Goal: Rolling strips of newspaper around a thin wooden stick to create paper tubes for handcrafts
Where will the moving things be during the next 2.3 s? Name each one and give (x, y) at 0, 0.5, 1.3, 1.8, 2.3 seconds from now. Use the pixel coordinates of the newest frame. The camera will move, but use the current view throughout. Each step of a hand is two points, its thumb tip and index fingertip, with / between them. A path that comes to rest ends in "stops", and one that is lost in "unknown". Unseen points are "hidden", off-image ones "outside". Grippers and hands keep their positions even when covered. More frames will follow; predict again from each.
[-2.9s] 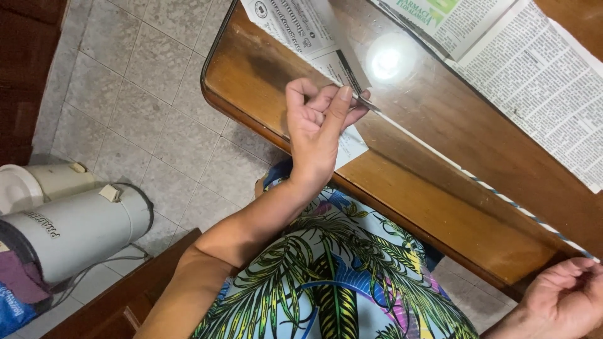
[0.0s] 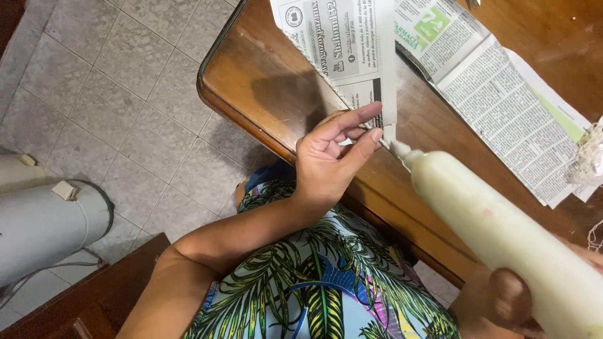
white glue bottle: hidden hidden (546, 163) (505, 129) (505, 129)
left hand: (378, 139)/(376, 107) (382, 143)/(379, 112) (387, 146)/(387, 116) (371, 129)/(366, 96) (292, 61)/(275, 30)

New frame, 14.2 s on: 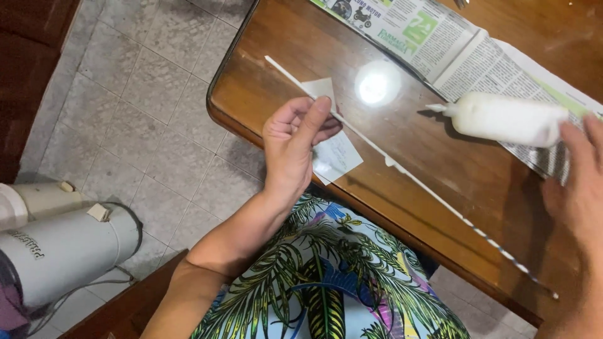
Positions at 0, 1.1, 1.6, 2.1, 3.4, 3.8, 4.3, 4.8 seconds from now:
rolled newspaper tube: (405, 171) (365, 173) (370, 171) (368, 170) (419, 191) (426, 192) (435, 195) (416, 197)
white glue bottle: (507, 119) hidden hidden (515, 189) (520, 118) stops
left hand: (324, 109)/(324, 107) (355, 138)/(351, 126) (364, 145)/(360, 130) (365, 143)/(362, 130) (345, 118)/(354, 111) (348, 121)/(354, 117) (348, 123)/(352, 119) (335, 135)/(356, 129)

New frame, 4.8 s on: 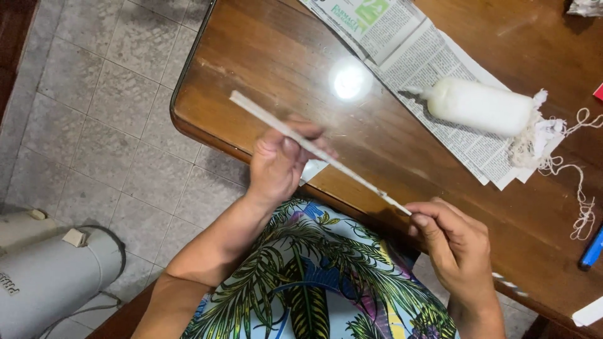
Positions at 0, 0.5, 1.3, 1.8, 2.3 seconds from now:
rolled newspaper tube: (382, 195) (382, 184) (383, 184) (382, 173) (376, 172)
left hand: (295, 142)/(316, 134) (372, 185)/(381, 163) (370, 183)/(379, 163) (376, 183)/(387, 172) (371, 172)/(379, 162)
right hand: (417, 217)/(404, 209) (405, 209)/(397, 197) (410, 213)/(396, 199) (406, 204)/(393, 197) (396, 201)/(401, 195)

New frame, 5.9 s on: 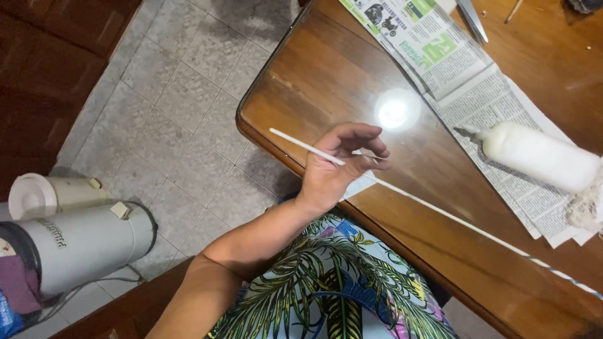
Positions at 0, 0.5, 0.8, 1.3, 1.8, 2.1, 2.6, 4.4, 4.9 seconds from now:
rolled newspaper tube: (443, 214) (462, 203) (472, 212) (458, 222) (469, 204) (410, 191) (399, 107) outside outside
left hand: (372, 158)/(375, 126) (357, 145)/(369, 140) (329, 131)/(345, 131) (300, 130)/(313, 119) (304, 110)/(306, 98) (285, 121)/(310, 65) (440, 186)/(463, 177) outside outside

